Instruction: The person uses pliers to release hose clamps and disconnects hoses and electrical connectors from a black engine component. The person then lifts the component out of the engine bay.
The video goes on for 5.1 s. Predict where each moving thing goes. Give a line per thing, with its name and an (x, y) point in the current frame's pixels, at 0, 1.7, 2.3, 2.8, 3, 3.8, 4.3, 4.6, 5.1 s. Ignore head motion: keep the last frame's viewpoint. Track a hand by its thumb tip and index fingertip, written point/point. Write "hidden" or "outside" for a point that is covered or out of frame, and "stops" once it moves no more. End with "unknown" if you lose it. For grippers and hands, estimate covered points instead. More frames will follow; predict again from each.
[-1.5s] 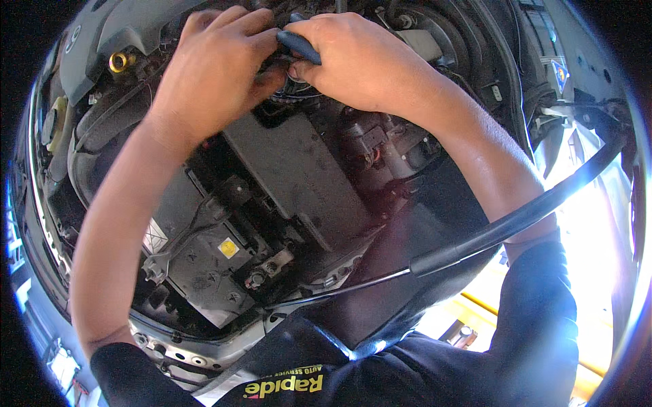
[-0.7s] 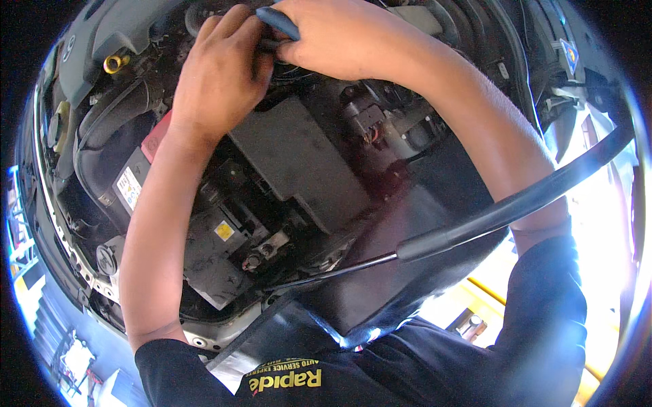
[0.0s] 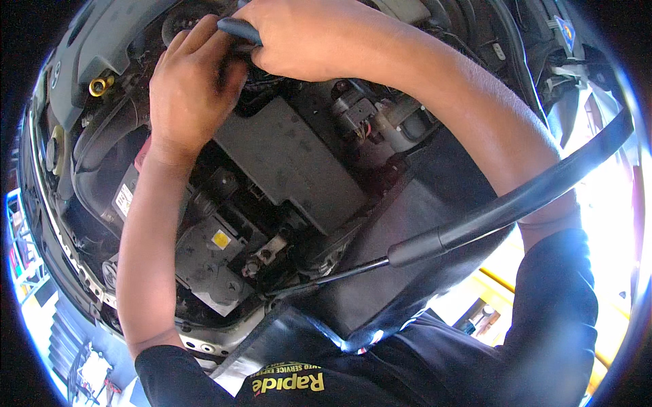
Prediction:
blue-handled pliers: (238, 32) (237, 32) (241, 34) outside outside outside outside outside outside
left hand: (232, 64)/(234, 31) (226, 49)/(219, 32) (210, 56)/(212, 35) (296, 128)/(304, 82) (289, 100)/(288, 42) (291, 114)/(290, 58) (308, 108)/(300, 56) (313, 108)/(301, 57) (334, 23)/(326, 10)

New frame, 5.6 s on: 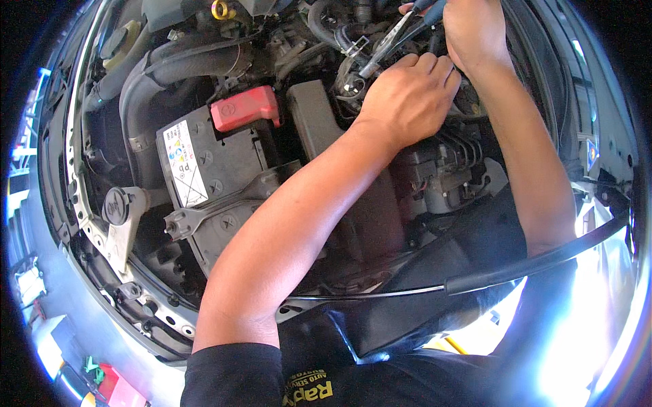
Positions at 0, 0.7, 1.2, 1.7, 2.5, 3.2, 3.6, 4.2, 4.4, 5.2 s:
blue-handled pliers: (399, 34) (399, 33) (403, 35) (395, 29) (457, 41) (451, 33) (401, 33) (395, 32) (417, 74) (396, 28)
left hand: (446, 94)/(444, 84) (444, 97)/(443, 90) (446, 97)/(444, 91) (445, 96)/(445, 88) (449, 99)/(443, 96) (452, 96)/(452, 89) (450, 95)/(448, 86) (452, 98)/(448, 87) (453, 94)/(457, 79) (449, 95)/(448, 85)
right hand: outside outside outside outside outside outside outside outside (397, 15)/outside outside

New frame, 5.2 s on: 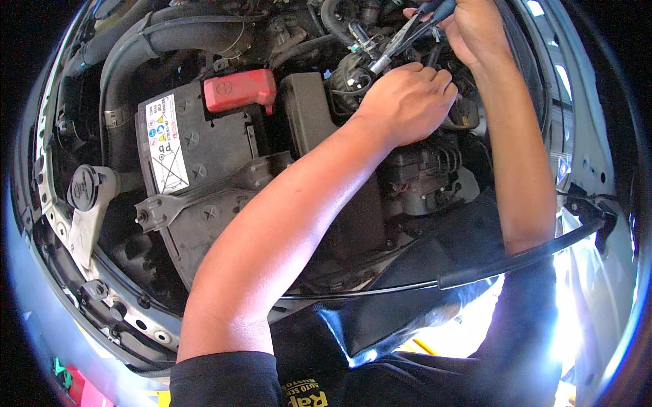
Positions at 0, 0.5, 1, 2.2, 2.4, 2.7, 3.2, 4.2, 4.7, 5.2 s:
blue-handled pliers: (406, 33) (407, 37) (459, 28) (403, 33) (410, 33) (404, 33) (407, 33) (434, 59) (473, 18) (391, 80)
left hand: (440, 104)/(439, 94) (436, 102)/(436, 94) (449, 105)/(451, 91) (439, 103)/(438, 94) (441, 106)/(439, 96) (439, 103)/(438, 94) (440, 103)/(437, 94) (444, 105)/(439, 101) (432, 121)/(434, 107) (359, 66)/(375, 51)
right hand: outside outside outside outside outside outside outside (417, 50)/(466, 6) (527, 10)/outside (379, 92)/(388, 74)

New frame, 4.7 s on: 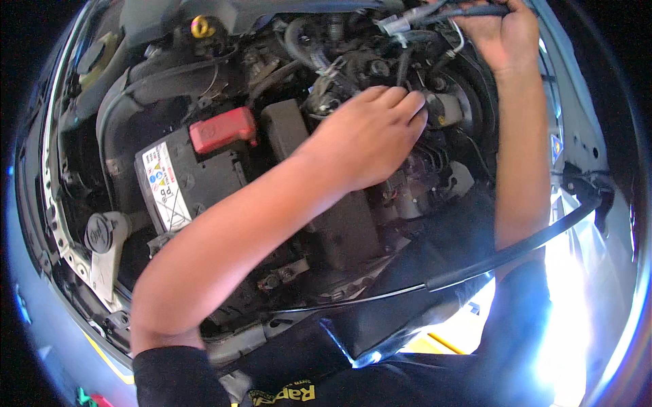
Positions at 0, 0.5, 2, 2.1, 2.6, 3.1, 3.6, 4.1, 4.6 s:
blue-handled pliers: (436, 13) (363, 94) (476, 127) (477, 96) (349, 31) (350, 36) (350, 41) (350, 47) (340, 39)
grey rubber hose with spring clamp: (309, 55) hidden (319, 17) (312, 19) (304, 16) (327, 6) (315, 16) (302, 28) (302, 28)
left hand: (407, 129)/(408, 114) (329, 86)/(342, 69) (313, 19)/(295, 2) (309, 28)/(282, 30) (309, 23)/(313, 29) (330, 43)/(321, 28) (333, 48)/(323, 28) (293, 52)/(309, 25) (283, 67)/(297, 38)
right hand: outside (353, 108)/(359, 88) (479, 64)/(462, 45) (510, 37)/(493, 13) outside outside outside outside outside

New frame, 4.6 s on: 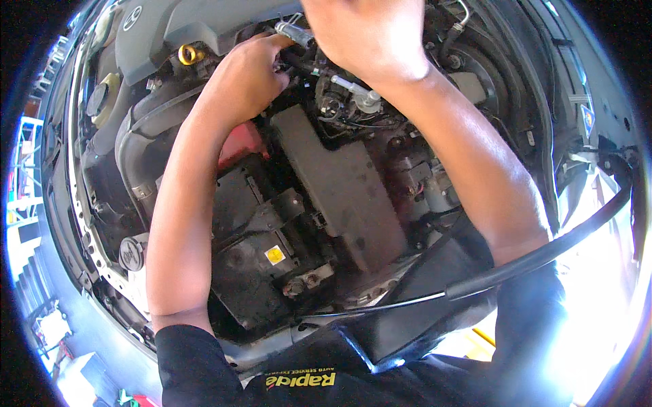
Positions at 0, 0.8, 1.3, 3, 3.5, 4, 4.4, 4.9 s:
blue-handled pliers: (320, 36) (305, 28) (296, 38) (330, 16) (331, 18) outside (325, 28) (314, 18)
left hand: (282, 74)/(290, 42) (282, 74)/(288, 46) (276, 65)/(290, 40) (295, 57)/(302, 47) (288, 47)/(298, 46) (282, 32)/(288, 20) (268, 29)/(276, 18) (271, 35)/(275, 25)
right hand: outside outside outside (311, 4)/outside (303, 1)/outside outside outside outside

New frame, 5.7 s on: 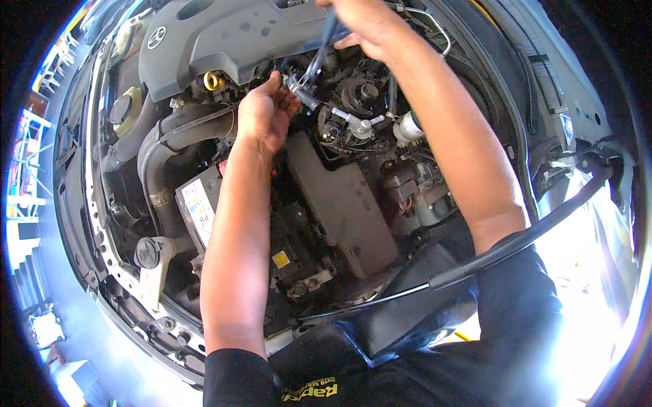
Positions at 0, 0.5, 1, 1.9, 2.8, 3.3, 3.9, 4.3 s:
blue-handled pliers: (321, 53) (352, 42) (380, 18) (370, 51) (376, 97) (399, 102) (375, 92) (366, 90)
left hand: (273, 75)/(284, 76) (278, 71)/(284, 70) (278, 76)/(281, 77) (360, 14)/(382, 31) (353, 87)/(347, 95) (365, 94)/(364, 108) (316, 81)/(324, 79) (326, 81)/(334, 79)
right hand: outside (363, 2)/(362, 3) outside (408, 117)/(414, 43) (382, 134)/(369, 131) (407, 128)/(392, 125) (373, 108)/(369, 127) (360, 111)/(354, 127)

